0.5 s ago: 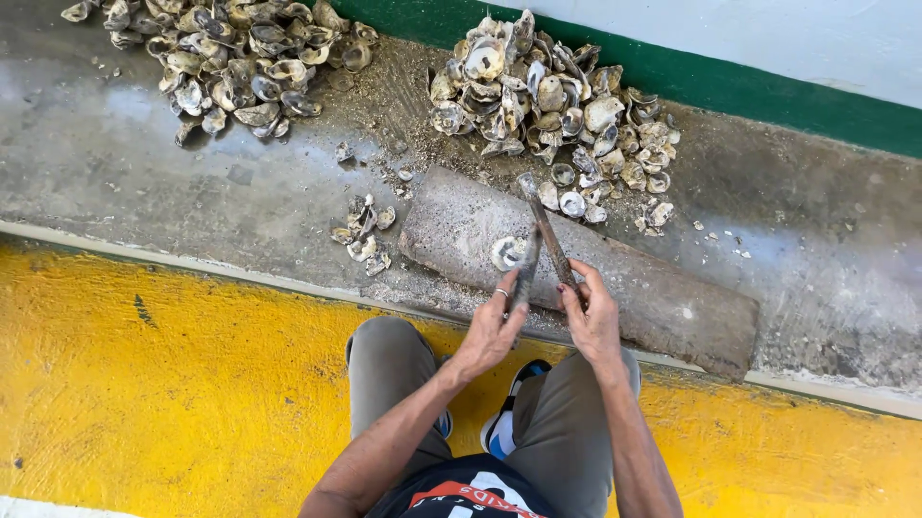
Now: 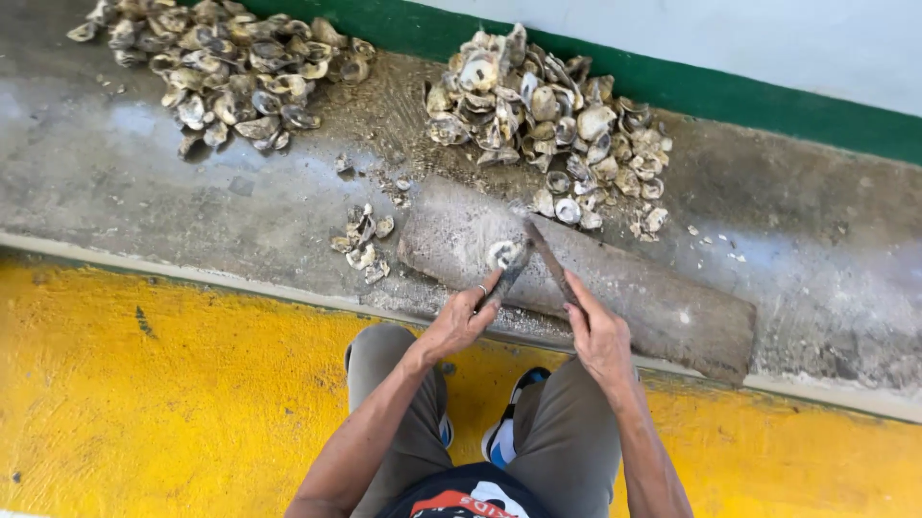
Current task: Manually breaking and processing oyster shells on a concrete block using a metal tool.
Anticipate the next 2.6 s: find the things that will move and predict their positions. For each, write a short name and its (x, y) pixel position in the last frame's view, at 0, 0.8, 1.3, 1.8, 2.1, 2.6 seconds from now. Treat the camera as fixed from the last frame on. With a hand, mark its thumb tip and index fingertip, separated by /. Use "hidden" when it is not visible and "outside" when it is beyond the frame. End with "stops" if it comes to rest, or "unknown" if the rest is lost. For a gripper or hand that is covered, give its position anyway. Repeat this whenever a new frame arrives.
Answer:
long rusty metal hammer: (550, 260) (561, 246) (559, 269) (622, 214) (594, 238) (600, 226)
short gray metal punch tool: (509, 276) (511, 264) stops
right hand: (570, 307)/(573, 271) (580, 302)/(584, 267) (576, 310)/(578, 278) (625, 291)/(646, 258) (605, 299)/(619, 267) (605, 298)/(625, 267)

